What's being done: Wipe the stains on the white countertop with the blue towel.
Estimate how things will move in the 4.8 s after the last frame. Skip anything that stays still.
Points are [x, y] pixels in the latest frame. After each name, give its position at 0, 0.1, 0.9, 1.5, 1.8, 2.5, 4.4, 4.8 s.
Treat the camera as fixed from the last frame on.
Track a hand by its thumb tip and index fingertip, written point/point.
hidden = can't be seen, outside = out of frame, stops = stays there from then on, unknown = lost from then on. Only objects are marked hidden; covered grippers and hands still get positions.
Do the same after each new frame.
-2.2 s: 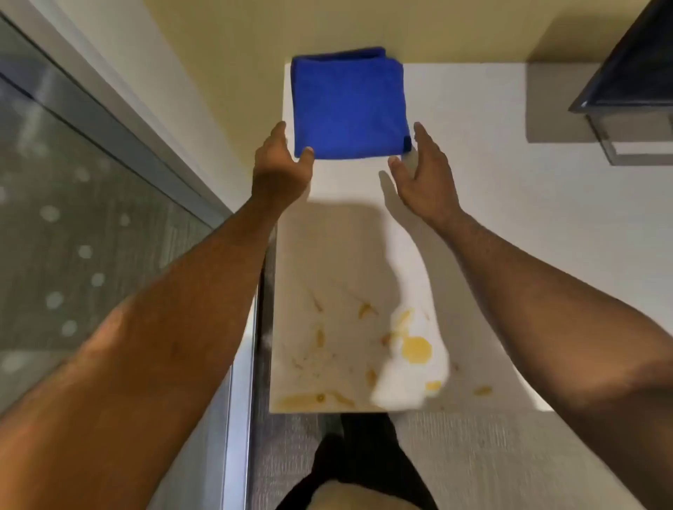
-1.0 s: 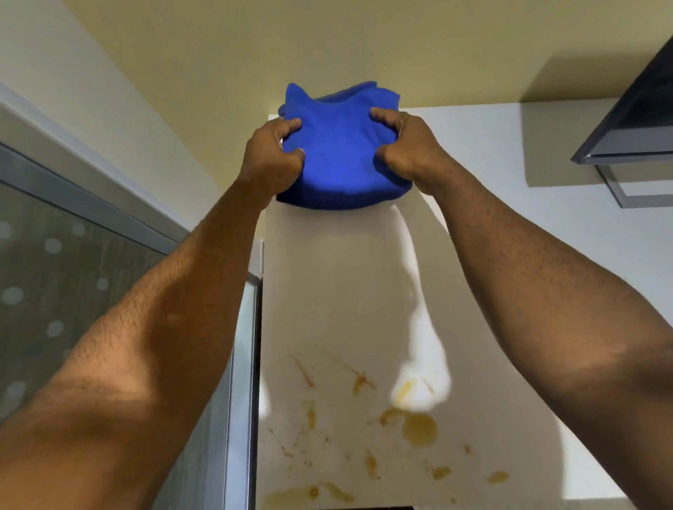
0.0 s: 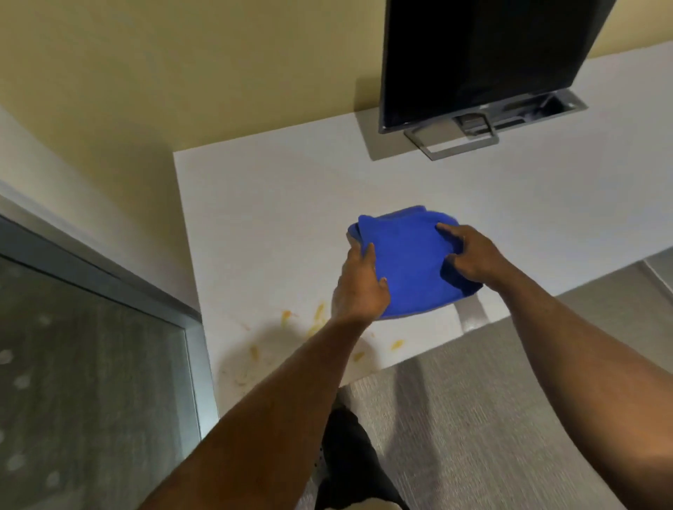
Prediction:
blue towel: [412, 261] [408, 273] [449, 266] [413, 276] [445, 277] [417, 283] [383, 302] [353, 357]
left hand: [385, 280]/[368, 243] [381, 286]/[367, 255] [229, 274]/[216, 253] [223, 270]/[215, 253] [225, 270]/[217, 252] [226, 264]/[211, 249] unknown
right hand: [451, 259]/[441, 226] [450, 270]/[445, 240] [420, 262]/[427, 238] [393, 279]/[398, 254] [425, 267]/[436, 246] [387, 278]/[395, 252] [363, 302]/[365, 275] [338, 362]/[326, 328]

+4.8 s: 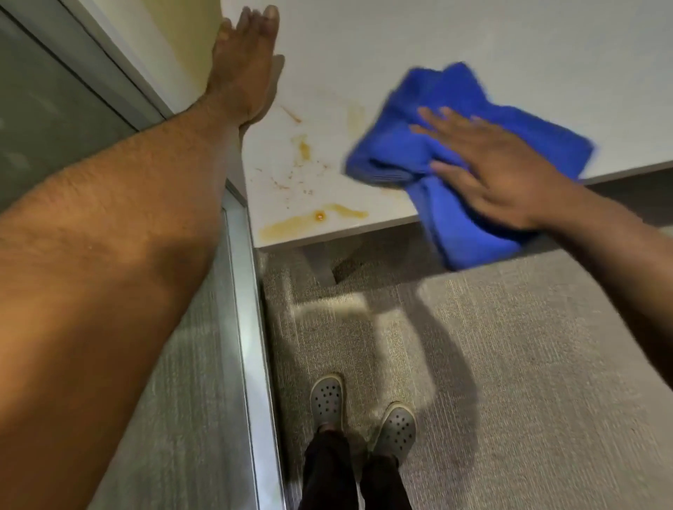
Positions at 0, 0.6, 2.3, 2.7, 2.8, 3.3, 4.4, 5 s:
blue towel: [463, 163] [453, 147] [273, 119] [275, 193] [282, 197] [407, 114] [470, 156] [546, 152]
right hand: [437, 168]/[421, 123] [424, 156]/[409, 112] [229, 136]/[243, 140] [244, 215]/[246, 212] [256, 225]/[243, 219] [367, 113]/[362, 75] [464, 149]/[455, 107] [557, 155]/[607, 146]

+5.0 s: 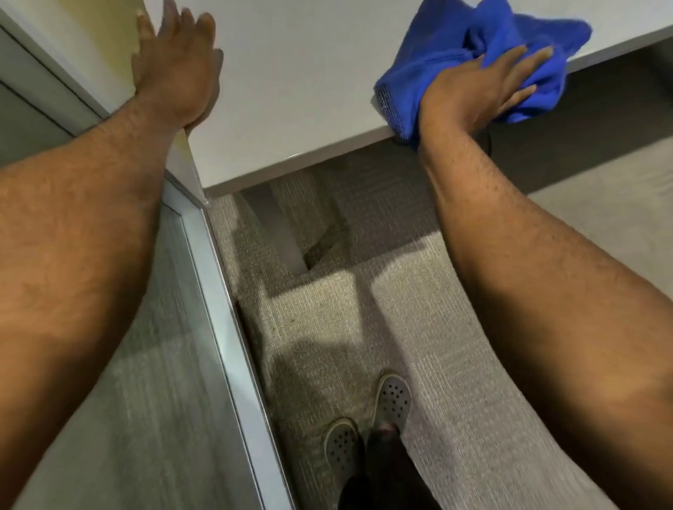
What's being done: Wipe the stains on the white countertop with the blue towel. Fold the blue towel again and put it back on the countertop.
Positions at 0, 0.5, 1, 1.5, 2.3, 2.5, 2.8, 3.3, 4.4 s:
blue towel: [473, 65] [337, 112] [232, 164] [272, 148] [335, 123] [391, 72] [379, 31] [380, 18] outside
left hand: [207, 49]/[187, 28] [196, 27]/[183, 27] unknown
right hand: [483, 63]/[524, 50] [321, 133]/[364, 104] [209, 204]/[230, 150] unknown

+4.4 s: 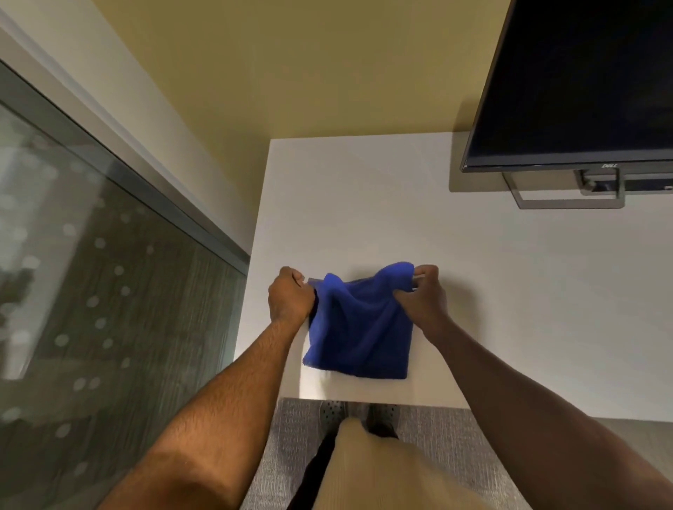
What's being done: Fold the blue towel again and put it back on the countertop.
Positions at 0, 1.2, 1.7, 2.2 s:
blue towel: [360, 322] [348, 324] [318, 209] [310, 170]
left hand: [304, 281]/[302, 281] [302, 313]/[300, 316] [285, 201]/[285, 194] [283, 187]/[281, 155]
right hand: [396, 290]/[412, 276] [378, 306]/[379, 306] [347, 202]/[340, 183] [334, 175]/[336, 149]

